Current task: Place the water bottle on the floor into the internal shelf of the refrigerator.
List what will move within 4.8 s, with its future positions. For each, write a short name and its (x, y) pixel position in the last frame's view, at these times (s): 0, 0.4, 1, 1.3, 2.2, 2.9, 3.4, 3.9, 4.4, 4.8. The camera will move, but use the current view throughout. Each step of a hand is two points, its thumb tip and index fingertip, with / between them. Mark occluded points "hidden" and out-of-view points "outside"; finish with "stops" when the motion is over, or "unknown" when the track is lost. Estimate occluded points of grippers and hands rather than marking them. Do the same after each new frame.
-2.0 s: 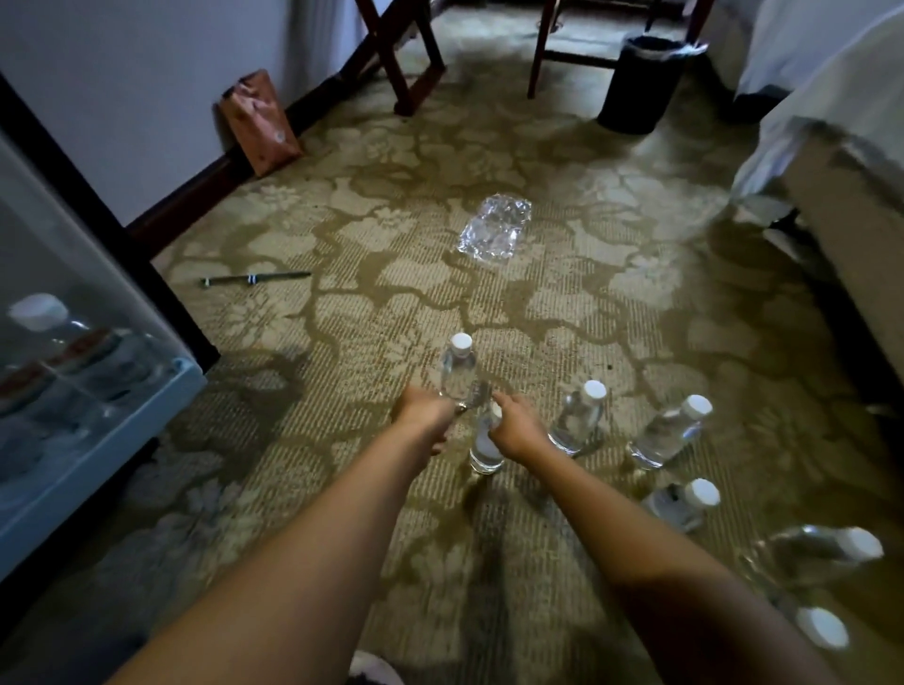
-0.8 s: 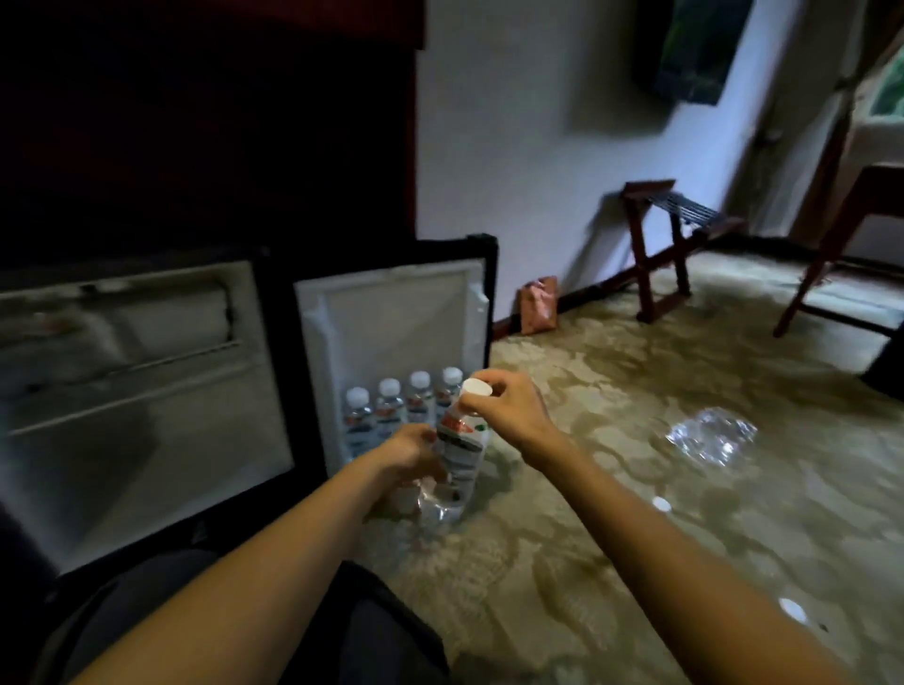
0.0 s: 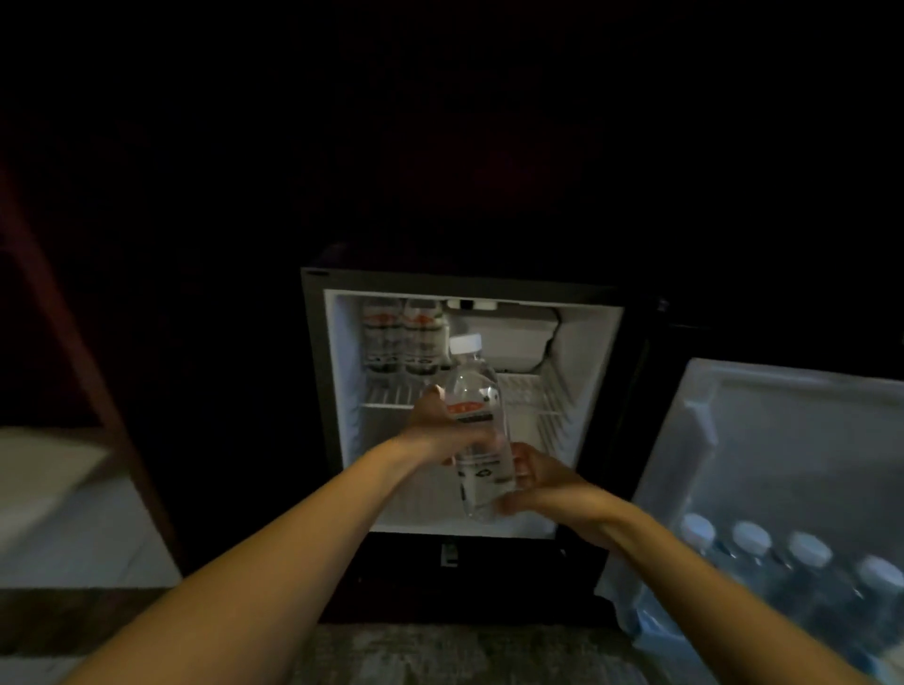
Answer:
clear water bottle with white cap: (477, 427) (472, 385) (471, 348) (463, 344) (460, 337) stops
left hand: (504, 433)/(488, 404) (464, 383)/(463, 373) (433, 357)/(429, 351) (415, 353)/(418, 358) (482, 384)/(489, 388) unknown
right hand: (491, 509)/(476, 463) (459, 415)/(462, 398) (448, 361)/(463, 336) (442, 365)/(455, 332) (545, 412)/(538, 393) unknown

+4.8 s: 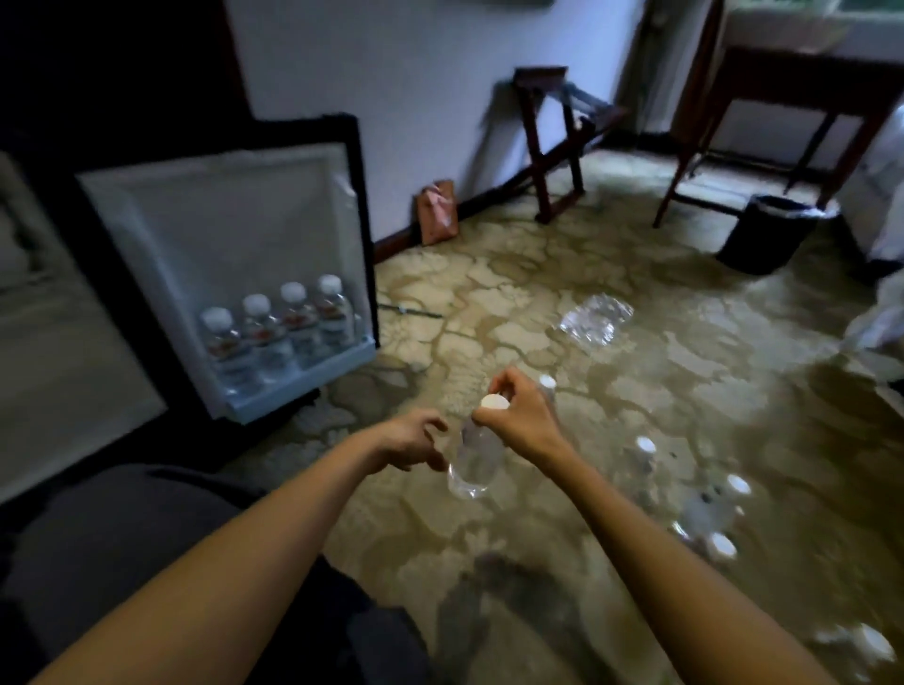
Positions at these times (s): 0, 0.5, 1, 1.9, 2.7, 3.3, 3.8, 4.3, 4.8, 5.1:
clear water bottle with white cap: (479, 449) (139, 314) outside outside outside stops
clear water bottle with white cap: (637, 473) (637, 473) (637, 473) (637, 473) (637, 473) (637, 473) (637, 473) (637, 473) (637, 473) (613, 475)
left hand: (447, 463)/(451, 429) (200, 359)/(189, 309) outside outside outside outside (297, 317)/(307, 326) (513, 432)/(518, 441) (571, 447)/(567, 455) (554, 458)/(559, 463)
right hand: (472, 412)/(487, 396) (154, 270)/(150, 240) (11, 403)/(6, 353) outside outside outside (370, 350)/(354, 342) (566, 458)/(561, 451) (631, 458)/(636, 430) (610, 475)/(606, 467)

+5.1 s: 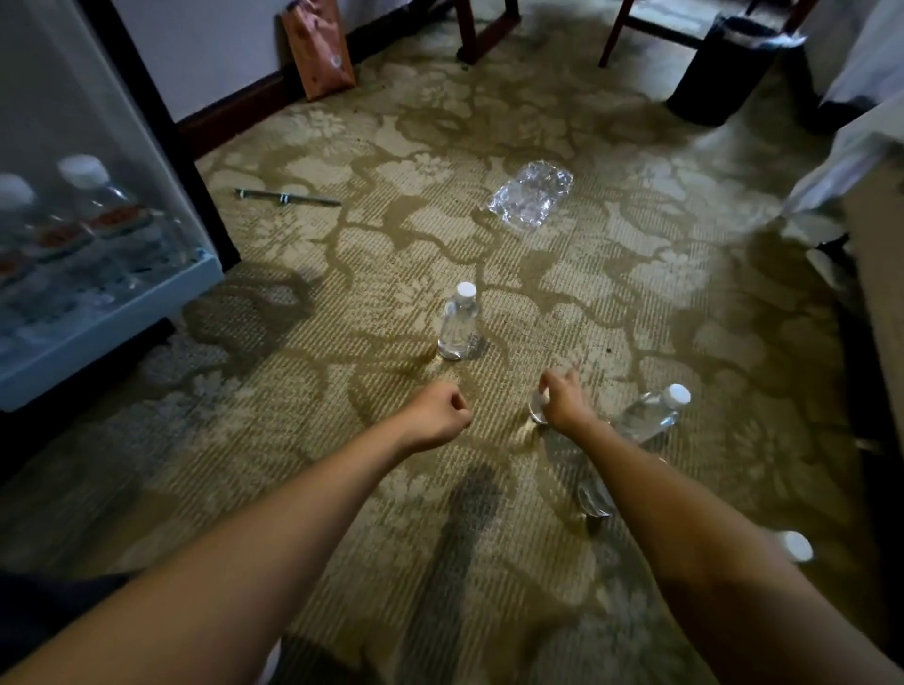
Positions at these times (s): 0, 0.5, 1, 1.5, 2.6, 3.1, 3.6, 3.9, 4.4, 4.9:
clear water bottle with white cap: (545, 400) (329, 436) outside hidden outside outside outside outside hidden hidden
left hand: (468, 413)/(474, 419) (301, 435)/(306, 420) outside outside outside outside outside outside (374, 215)/(387, 239) (669, 463)/(668, 483)
right hand: (542, 404)/(536, 394) (325, 391)/(327, 392) outside outside outside outside outside outside (445, 305)/(431, 282) (659, 498)/(671, 479)

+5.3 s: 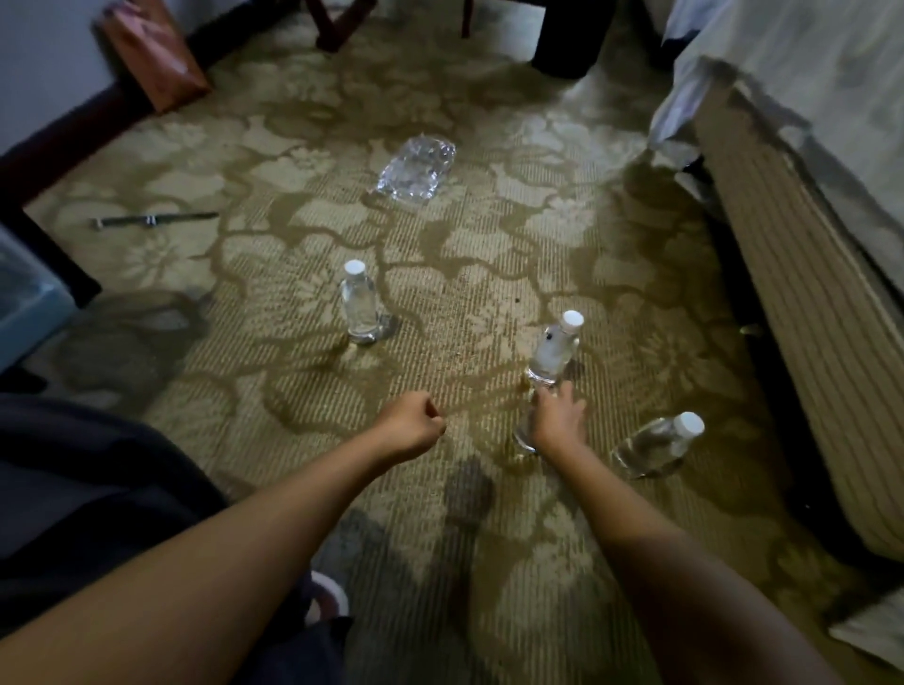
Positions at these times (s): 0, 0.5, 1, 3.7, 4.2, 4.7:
clear water bottle with white cap: (534, 424) (478, 473) (219, 339) hidden hidden outside
left hand: (443, 419)/(445, 423) (420, 454)/(429, 442) (77, 431)/(119, 355) unknown
right hand: (542, 412)/(537, 398) (468, 453)/(475, 444) outside unknown

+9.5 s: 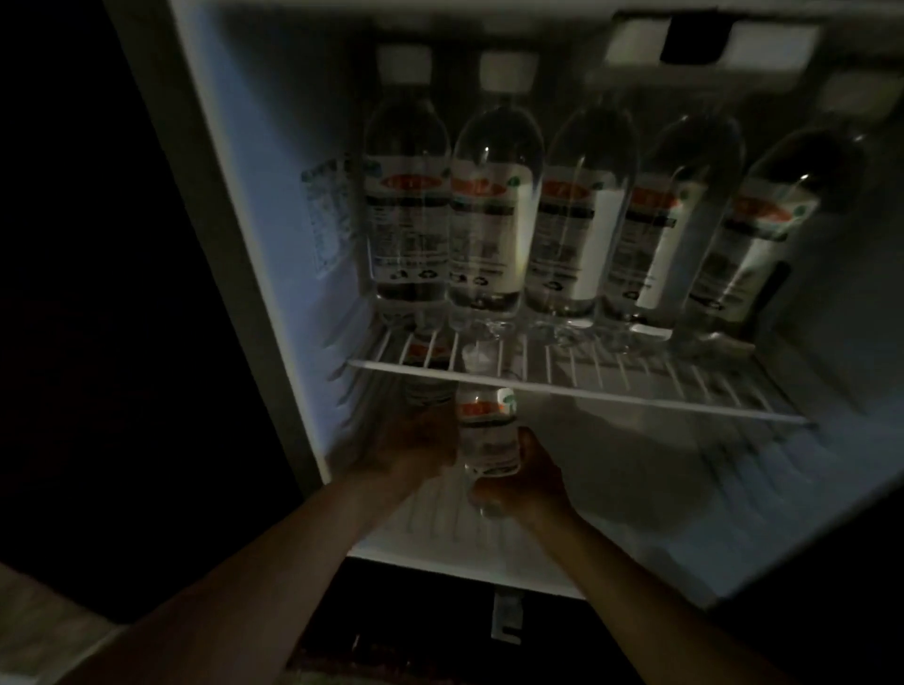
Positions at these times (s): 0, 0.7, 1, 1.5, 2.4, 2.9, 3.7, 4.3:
clear water bottle with white cap: (487, 428) (483, 394) (481, 382) (473, 379) stops

